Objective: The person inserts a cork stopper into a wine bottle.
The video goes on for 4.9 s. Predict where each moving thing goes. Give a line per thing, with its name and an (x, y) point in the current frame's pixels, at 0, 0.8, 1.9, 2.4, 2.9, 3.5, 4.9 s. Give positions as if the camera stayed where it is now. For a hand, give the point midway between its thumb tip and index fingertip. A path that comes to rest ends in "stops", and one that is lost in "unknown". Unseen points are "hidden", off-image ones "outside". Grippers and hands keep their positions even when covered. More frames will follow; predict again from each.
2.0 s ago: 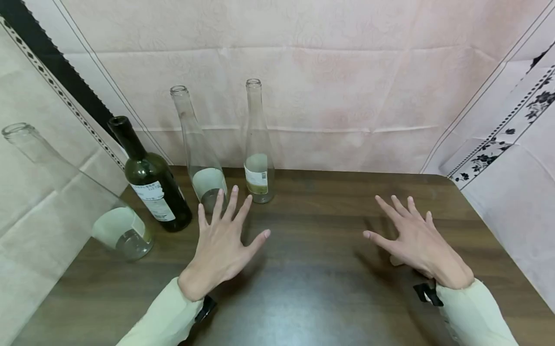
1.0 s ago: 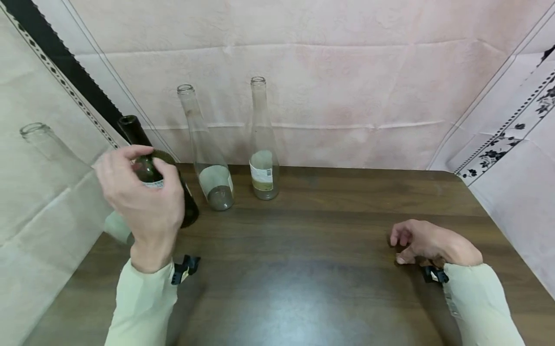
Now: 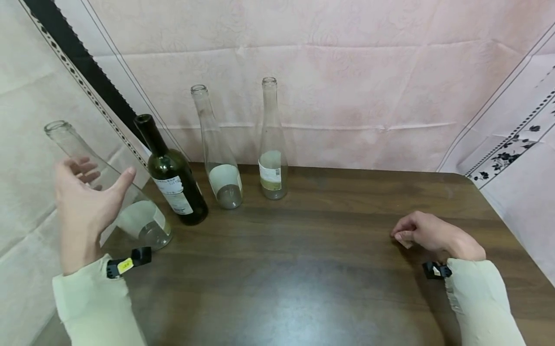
clear glass wine bottle: (114, 194) (120, 196) (196, 199) (236, 197) (276, 199) (313, 203) (313, 204)
cork stopper: (405, 241) (381, 215) (362, 182) (362, 169) (353, 156) (347, 134) (322, 132)
left hand: (109, 161) (133, 189) (207, 200) (246, 200) (284, 203) (323, 207) (324, 207)
right hand: (392, 238) (374, 211) (357, 175) (361, 162) (355, 149) (355, 128) (343, 136)

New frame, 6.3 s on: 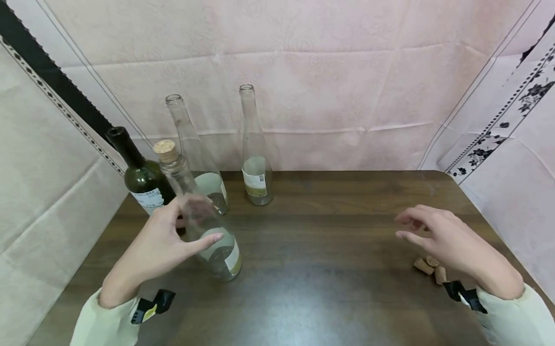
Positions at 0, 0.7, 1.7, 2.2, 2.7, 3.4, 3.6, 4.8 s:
clear glass wine bottle: (203, 223) (151, 227) (100, 218) (91, 212) stops
dark green wine bottle: (149, 185) (149, 185) (149, 185) (149, 185) (149, 185) (152, 185) (152, 185) (182, 202)
cork stopper: (166, 152) (88, 158) (23, 147) (10, 139) stops
cork stopper: (432, 260) (432, 260) (430, 248) (432, 246) (428, 243) (419, 241) (417, 241) (400, 207)
left hand: (216, 219) (167, 227) (115, 215) (96, 198) (63, 165) (139, 158) (141, 158) (180, 178)
right hand: (393, 229) (425, 259) (419, 244) (422, 240) (419, 238) (412, 237) (411, 236) (392, 203)

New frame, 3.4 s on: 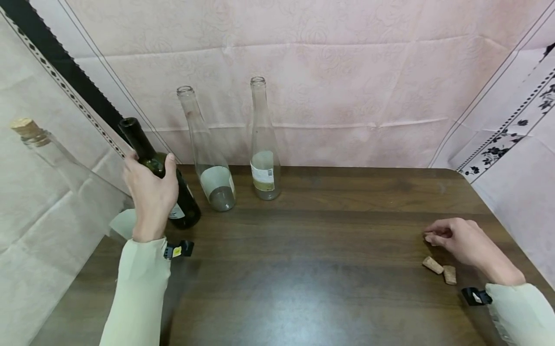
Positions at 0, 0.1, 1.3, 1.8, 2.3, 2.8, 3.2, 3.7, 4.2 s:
dark green wine bottle: (162, 178) (163, 178) (192, 195) (219, 200) (259, 208) (293, 211) (311, 214) stops
cork stopper: (431, 239) (429, 239) (412, 204) (404, 193) (391, 178) (360, 162) (324, 152) (319, 154) (311, 152)
left hand: (150, 150) (152, 151) (190, 171) (219, 177) (265, 188) (303, 195) (322, 198) (322, 200) (317, 198)
right hand: (422, 236) (421, 234) (404, 201) (395, 189) (385, 177) (357, 156) (321, 147) (312, 155) (316, 161)

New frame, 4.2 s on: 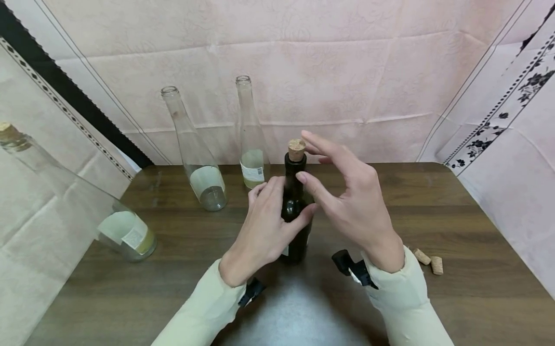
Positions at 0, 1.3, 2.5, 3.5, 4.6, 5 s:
dark green wine bottle: (295, 211) (206, 205) (157, 187) (153, 182) stops
clear glass wine bottle: (196, 154) (196, 154) (196, 154) (196, 154) (213, 169) (231, 180)
cork stopper: (297, 149) (177, 143) (113, 124) (109, 120) stops
cork stopper: (422, 257) (422, 257) (422, 257) (408, 248) (383, 218) (362, 204)
left hand: (305, 195) (209, 183) (150, 162) (188, 132) (217, 159) (237, 171)
right hand: (299, 158) (385, 230) (406, 250) (404, 247) (375, 214) (358, 202)

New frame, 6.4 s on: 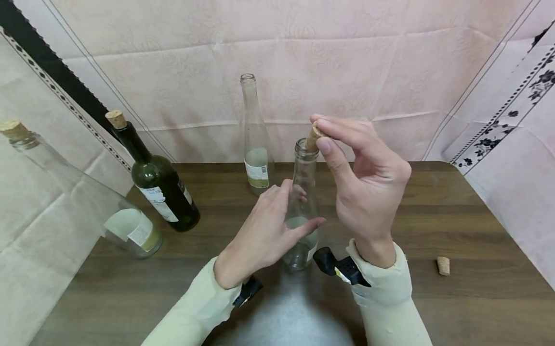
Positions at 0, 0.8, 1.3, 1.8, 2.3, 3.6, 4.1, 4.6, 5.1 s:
clear glass wine bottle: (302, 209) (300, 208) (300, 208) (288, 206) (261, 198) (217, 163) (208, 154) stops
cork stopper: (314, 137) (303, 135) (301, 137) (287, 133) (248, 124) (193, 90) (183, 83) stops
cork stopper: (443, 266) (443, 266) (443, 266) (443, 266) hidden (442, 270) (440, 269) (438, 268) (429, 264)
left hand: (312, 209) (312, 209) (311, 210) (297, 204) (269, 192) (218, 154) (203, 146) (238, 137) (256, 140)
right hand: (319, 131) (302, 130) (302, 140) (324, 150) (361, 194) (426, 261) (428, 260) (427, 259) (418, 256)

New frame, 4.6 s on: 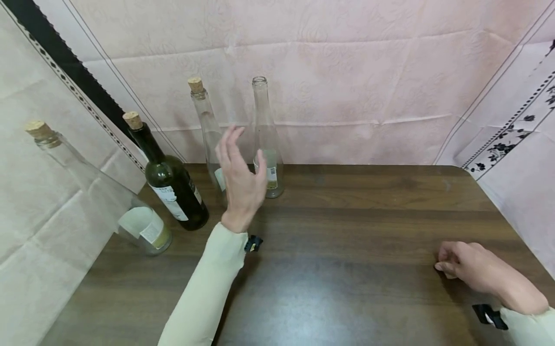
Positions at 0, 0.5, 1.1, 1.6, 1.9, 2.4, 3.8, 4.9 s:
clear glass wine bottle: (266, 143) (266, 142) (268, 147) (272, 158) (276, 166) (282, 180) (299, 201) hidden
cork stopper: (449, 274) (440, 269) (413, 240) (385, 205) (373, 191) (343, 169) (302, 133) hidden
left hand: (249, 139) (266, 142) (270, 148) (273, 161) (277, 170) (285, 187) (304, 210) unknown
right hand: (437, 265) (429, 262) (401, 235) (378, 205) (367, 189) (336, 168) (297, 138) unknown

